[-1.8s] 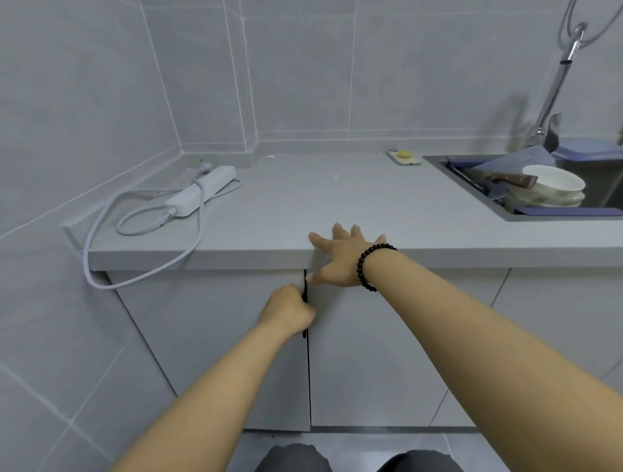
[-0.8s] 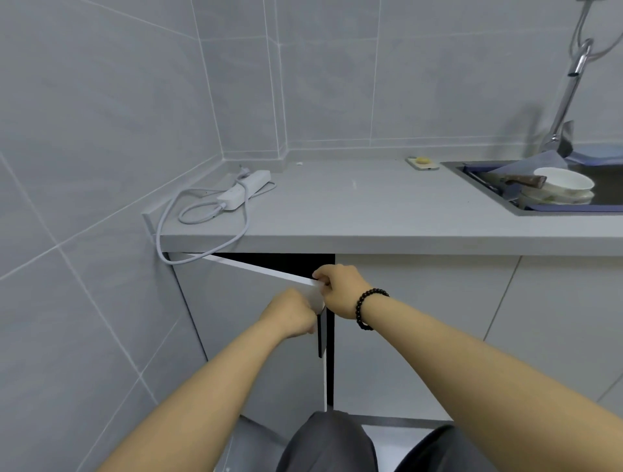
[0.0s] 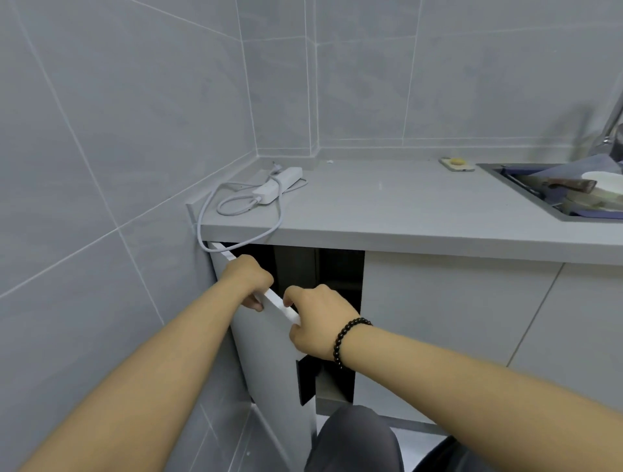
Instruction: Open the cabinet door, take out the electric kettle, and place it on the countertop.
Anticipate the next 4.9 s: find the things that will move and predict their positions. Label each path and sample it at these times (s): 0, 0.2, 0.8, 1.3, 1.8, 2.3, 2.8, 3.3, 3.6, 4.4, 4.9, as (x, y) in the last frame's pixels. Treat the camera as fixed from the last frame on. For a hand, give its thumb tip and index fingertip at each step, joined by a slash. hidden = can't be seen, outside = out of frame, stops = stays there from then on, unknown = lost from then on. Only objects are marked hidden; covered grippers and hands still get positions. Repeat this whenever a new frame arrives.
white cabinet door: (271, 365) (244, 384) (213, 423) (204, 434) (151, 379) stops
left hand: (260, 288)/(263, 294) (232, 299)/(230, 303) (170, 303)/(175, 290) (156, 305)/(168, 298) (192, 302)/(195, 304) (258, 332)/(254, 335) (291, 351)/(288, 350) (310, 374)/(293, 358) (316, 375)/(296, 364) (305, 376)/(308, 364) (300, 358)/(305, 353)
right hand: (300, 321)/(289, 302) (242, 353)/(245, 343) (117, 394)/(132, 371) (133, 392)/(136, 388) (251, 353)/(244, 344) (309, 327)/(306, 321) (321, 338)/(324, 320) (313, 351)/(318, 327) (315, 354)/(318, 338) (300, 361)/(308, 361) (311, 356)/(312, 354)

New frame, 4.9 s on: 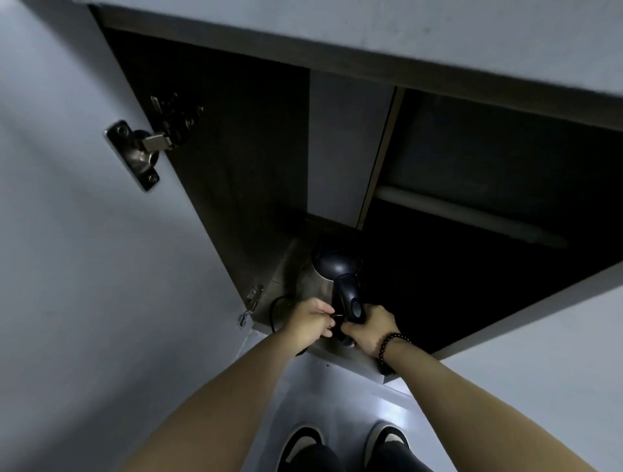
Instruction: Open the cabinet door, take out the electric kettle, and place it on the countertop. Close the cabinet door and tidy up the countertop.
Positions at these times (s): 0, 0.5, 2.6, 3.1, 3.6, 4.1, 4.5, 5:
round black kettle base with cord: hidden (341, 354) hidden hidden hidden hidden outside outside
left hand: (324, 320)/(333, 315) (327, 361)/(320, 371) unknown
right hand: (343, 325)/(345, 320) (364, 333)/(371, 330) unknown

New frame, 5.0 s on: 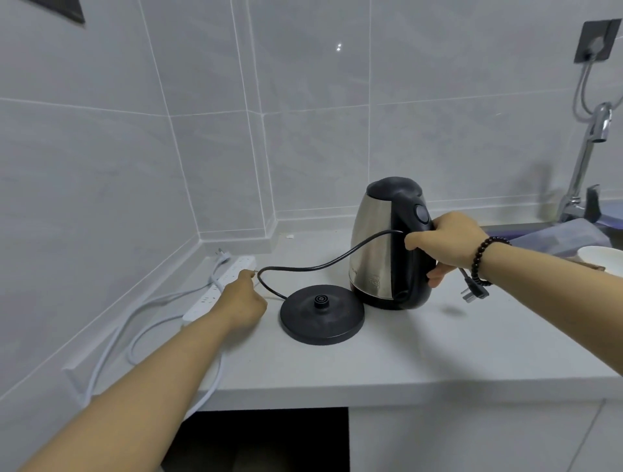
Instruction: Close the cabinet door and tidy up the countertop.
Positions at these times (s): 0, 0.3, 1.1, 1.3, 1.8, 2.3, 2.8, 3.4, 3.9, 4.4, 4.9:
left hand: (257, 301)/(251, 274) (242, 311)/(234, 279) (143, 429)/(146, 383) outside outside outside outside outside/(215, 413) (253, 444)/(242, 372) (264, 418)/(241, 370) (255, 427)/(239, 390)
right hand: (407, 244)/(420, 252) (403, 239)/(416, 246) (321, 325)/(337, 241) (219, 415)/(233, 311) outside outside outside outside/(318, 432) (326, 463)/(338, 358) (337, 415)/(343, 361) (365, 421)/(352, 372)

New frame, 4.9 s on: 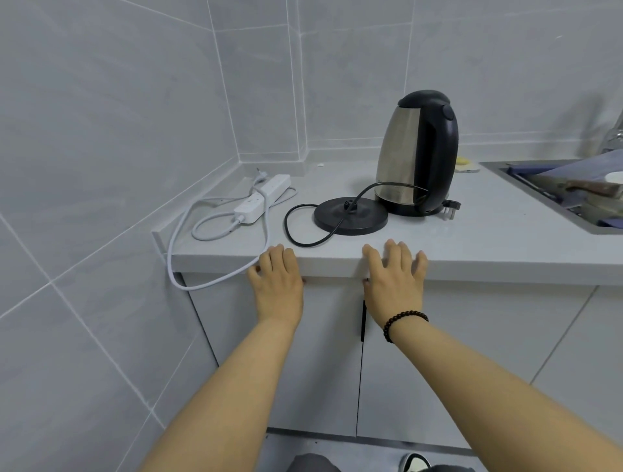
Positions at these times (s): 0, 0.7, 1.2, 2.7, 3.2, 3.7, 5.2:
white cabinet door: (290, 355) (294, 341) stops
steel electric kettle with black handle: (417, 155) (417, 155) (417, 155) (417, 155) (417, 155) (417, 155) (410, 144)
left hand: (293, 292)/(282, 261) (303, 294)/(283, 246) (330, 240)/(307, 203) (413, 165)/(404, 182) (421, 162)/(418, 177) (376, 160)/(380, 172) (350, 239)/(324, 209)
right hand: (381, 294)/(374, 256) (374, 295)/(373, 254) (398, 235)/(417, 203) (450, 182)/(456, 166) (446, 174)/(447, 159) (467, 145)/(452, 131) (419, 132)/(426, 147)

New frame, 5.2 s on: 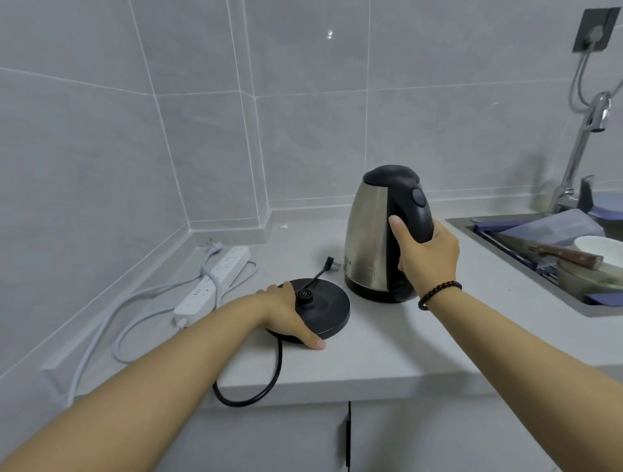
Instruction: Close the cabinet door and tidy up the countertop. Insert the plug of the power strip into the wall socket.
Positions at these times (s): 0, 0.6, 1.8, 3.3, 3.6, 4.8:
steel electric kettle with black handle: (386, 235) (400, 238) (351, 243) stops
round black kettle base with cord: (310, 308) (319, 292) (298, 299) stops
white power strip plug with cord: (215, 247) (215, 247) (215, 247) (226, 193) (198, 158) outside
left hand: (324, 344)/(290, 295) (345, 306)/(291, 273) (224, 276)/(220, 291) (183, 245)/(206, 231) (145, 213)/(175, 200) outside
right hand: (394, 216)/(404, 233) (407, 221)/(421, 236) (266, 277)/(261, 270) (218, 275)/(241, 239) (153, 165)/(161, 123) outside

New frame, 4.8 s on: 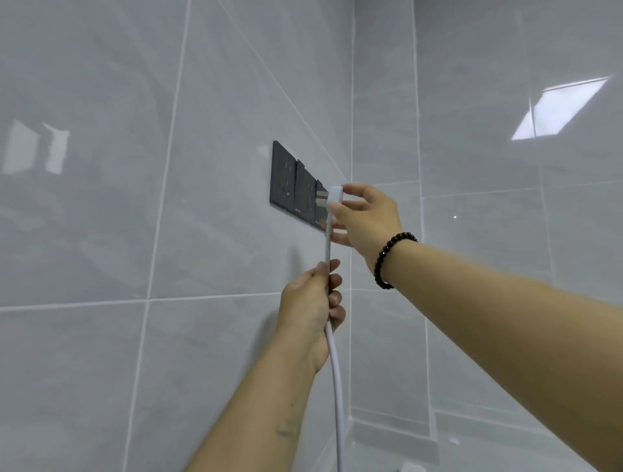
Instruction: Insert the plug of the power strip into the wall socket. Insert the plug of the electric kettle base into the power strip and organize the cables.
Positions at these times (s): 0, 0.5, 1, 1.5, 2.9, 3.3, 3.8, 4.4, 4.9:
white power strip plug with cord: (334, 198) (303, 185) (298, 183) (291, 184) (290, 185) (293, 189) (293, 189) hidden hidden
left hand: (327, 267)/(342, 266) (301, 250)/(316, 247) (303, 249)/(315, 247) (303, 254)/(315, 253) (300, 270)/(314, 272) (328, 310)/(294, 255) (314, 354)/(312, 387) (358, 457)/(382, 415) outside
right hand: (331, 206)/(338, 191) (298, 191)/(306, 186) (297, 189)/(302, 208) (289, 200)/(300, 210) (311, 233)/(303, 189) (321, 251)/(301, 216) (328, 450)/(319, 415) outside outside

